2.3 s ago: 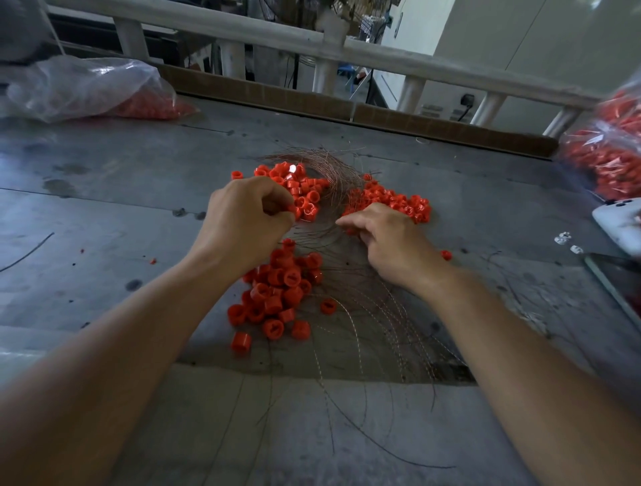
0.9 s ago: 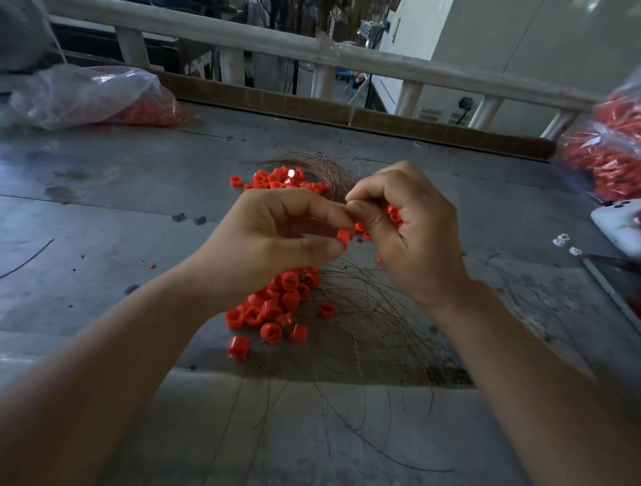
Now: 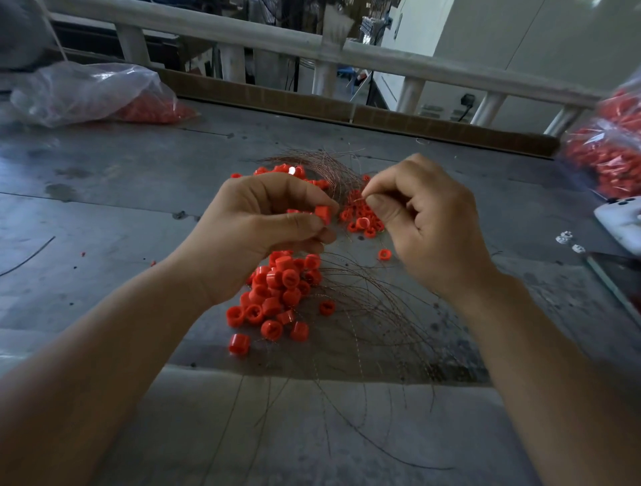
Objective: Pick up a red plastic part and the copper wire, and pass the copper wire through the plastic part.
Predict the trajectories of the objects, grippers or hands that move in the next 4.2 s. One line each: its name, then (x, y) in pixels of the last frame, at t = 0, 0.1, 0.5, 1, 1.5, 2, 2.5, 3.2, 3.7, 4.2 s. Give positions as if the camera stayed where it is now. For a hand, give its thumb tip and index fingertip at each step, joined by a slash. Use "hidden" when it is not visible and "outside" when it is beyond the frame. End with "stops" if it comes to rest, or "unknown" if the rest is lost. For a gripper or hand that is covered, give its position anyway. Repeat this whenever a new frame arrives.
thin copper wire: (351, 201) (352, 197) (349, 198) (341, 210) (334, 226) (346, 208) (336, 222) (335, 226) (347, 212) (344, 214)
left hand: (334, 237)/(337, 213) (320, 226)/(331, 202) (316, 219)/(326, 197) (325, 216)/(330, 215) (328, 239)/(326, 253) (317, 233)/(332, 197) (329, 244)/(331, 212) (337, 244)/(337, 213) (317, 227)/(342, 188) (320, 228)/(344, 199)
right hand: (367, 190)/(363, 195) (375, 186)/(370, 192) (371, 189)/(367, 194) (361, 197)/(357, 201) (339, 213)/(344, 220) (363, 193)/(365, 200) (344, 209)/(344, 213) (331, 220)/(337, 229) (344, 208)/(349, 221) (343, 213)/(338, 221)

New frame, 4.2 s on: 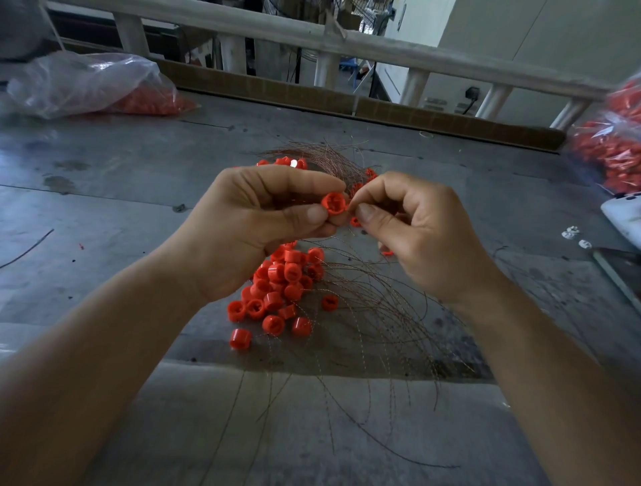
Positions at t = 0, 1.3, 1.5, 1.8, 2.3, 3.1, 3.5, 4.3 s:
red plastic cap: (334, 203) (330, 207) (332, 208) (332, 209) (327, 212) (323, 212) (323, 216) (329, 227)
small red plastic insert: hidden hidden hidden (376, 216) (371, 199) (337, 211) (332, 216) (333, 226)
left hand: (324, 223)/(349, 193) (320, 223)/(346, 203) (319, 223)/(347, 205) (320, 225)/(347, 207) (321, 228)/(343, 210) (318, 226)/(335, 199) (322, 228)/(334, 203) (325, 241)/(346, 226)
right hand: (348, 207)/(343, 215) (367, 210)/(363, 185) (370, 218)/(367, 205) (376, 214)/(371, 207) (369, 197)/(360, 191) (325, 222)/(329, 196) (323, 225)/(327, 187) (322, 234)/(327, 198)

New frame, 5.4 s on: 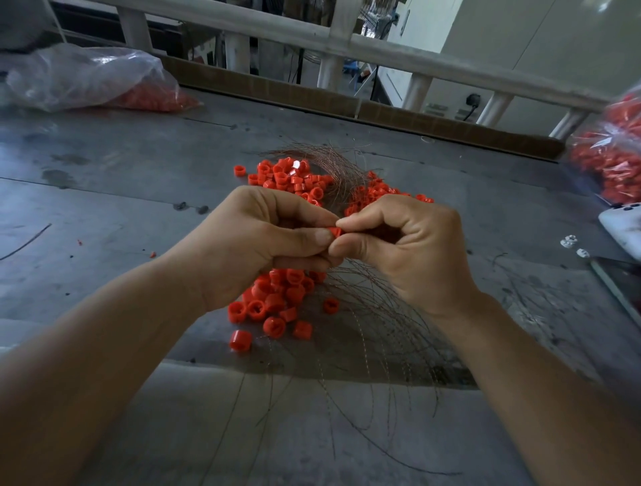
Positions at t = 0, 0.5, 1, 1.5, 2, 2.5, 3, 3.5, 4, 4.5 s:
red plastic cap: (335, 233) (340, 233) (339, 235) (300, 250) (251, 270) stops
thin copper wire: hidden hidden hidden (323, 228) (335, 214) (325, 235) (308, 234) hidden hidden hidden
small red plastic insert: (338, 233) (342, 233) (340, 235) (300, 250) (251, 270) stops
red plastic cap: hidden hidden hidden hidden hidden hidden hidden hidden (263, 208) (280, 201)
left hand: (328, 248)/(350, 235) (341, 229)/(355, 196) (358, 252)/(366, 180) (326, 216)/(350, 168) (320, 216)/(320, 187) (310, 238)/(308, 215) (274, 206)/(284, 209) (283, 210)/(293, 167) (257, 202)/(271, 182) (289, 204)/(284, 196)
right hand: (324, 240)/(332, 208) (316, 235)/(321, 229) (323, 238)/(324, 243) (324, 237)/(311, 189) (344, 212)/(349, 218) (351, 241)/(361, 246) (351, 254)/(359, 255) (357, 235)/(370, 243) (363, 225)/(376, 237) (349, 232)/(341, 230)

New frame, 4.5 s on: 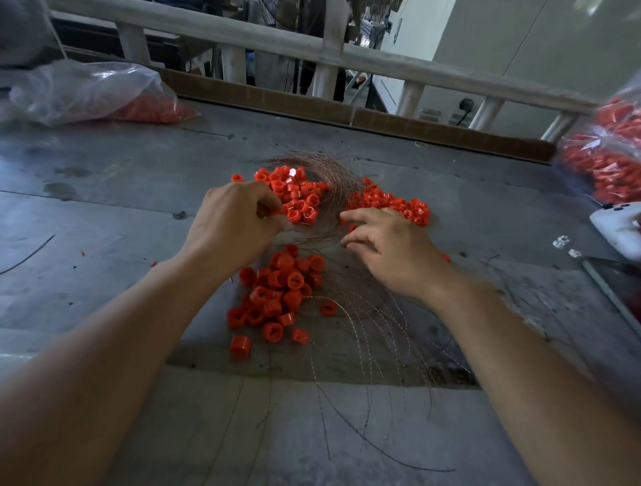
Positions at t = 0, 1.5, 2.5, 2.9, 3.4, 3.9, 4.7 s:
red plastic cap: (277, 210) (327, 241) (331, 237) (325, 241) (312, 232) (329, 244) (323, 246)
thin copper wire: hidden (348, 227) (362, 216) (355, 226) (360, 216) (341, 230) (354, 226)
left hand: (287, 213)/(281, 205) (334, 244)/(340, 228) (329, 240)/(342, 228) (319, 247)/(336, 233) (306, 238)/(320, 228) (319, 251)/(339, 240) (318, 250)/(333, 241)
right hand: (345, 239)/(338, 237) (364, 224)/(357, 219) (381, 203)/(377, 205) (370, 221)/(366, 216) (399, 200)/(394, 197) (339, 240)/(328, 211) (363, 217)/(362, 220)

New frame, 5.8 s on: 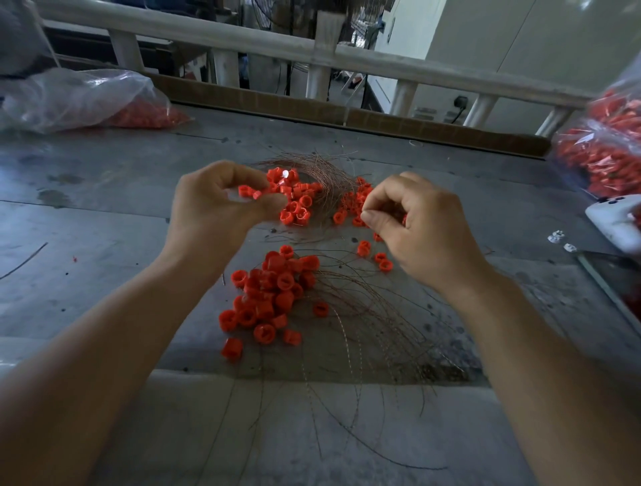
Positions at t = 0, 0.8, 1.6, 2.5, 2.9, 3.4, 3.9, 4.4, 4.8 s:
red plastic cap: (245, 190) (320, 207) (324, 216) (330, 215) (326, 217) (328, 218) (323, 214) stops
thin copper wire: (320, 205) (337, 212) (334, 223) (341, 217) (338, 221) (342, 225) hidden hidden hidden
small red plastic insert: hidden hidden hidden hidden hidden hidden (379, 257) (379, 257) (387, 231)
left hand: (293, 198)/(272, 185) (320, 231)/(335, 200) (332, 239)/(343, 206) (312, 231)/(338, 199) (313, 232)/(337, 207) (321, 235)/(342, 216) (311, 227)/(335, 209) stops
right hand: (358, 208)/(363, 213) (335, 211)/(341, 213) (326, 225)/(331, 229) (331, 220)/(337, 224) (335, 223)/(328, 222) (335, 234)/(359, 204) (366, 226)/(358, 222) (373, 242)/(372, 244) (377, 236)/(378, 227)

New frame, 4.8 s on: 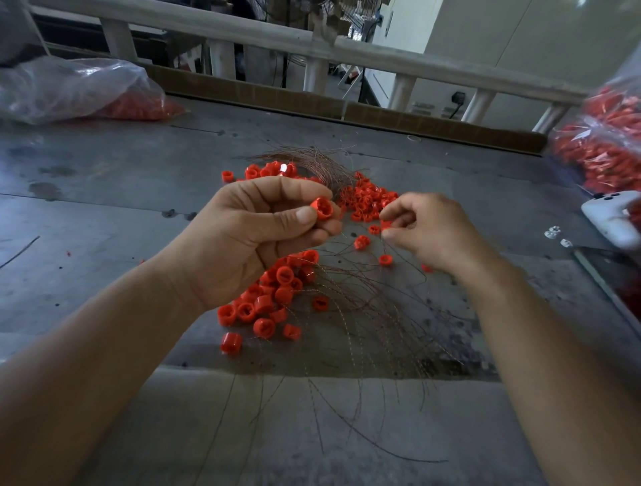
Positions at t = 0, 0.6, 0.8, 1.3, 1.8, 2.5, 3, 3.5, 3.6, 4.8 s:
red plastic cap: (322, 208) (324, 220) (323, 219) (319, 219) (316, 222) (315, 231) (314, 226) (323, 238) (326, 233) hidden
small red plastic insert: (386, 225) (360, 208) (354, 208) (331, 213) (322, 220) (319, 230) (318, 226) (324, 237) (326, 232) hidden
left hand: (313, 220)/(336, 205) (315, 233)/(338, 219) (314, 234)/(336, 217) (314, 234)/(332, 216) (316, 238)/(330, 224) (318, 244)/(328, 227) (313, 241)/(331, 227) (323, 241)/(332, 213) (339, 231)/(340, 210) (290, 219)/(319, 172)
right hand: (376, 231)/(377, 222) (352, 229)/(362, 209) (345, 231)/(342, 194) (327, 226)/(318, 198) (316, 235)/(311, 212) (310, 242)/(312, 225) (310, 240)/(308, 208) (302, 251)/(297, 244) (302, 243)/(302, 240) (322, 223)/(317, 226)

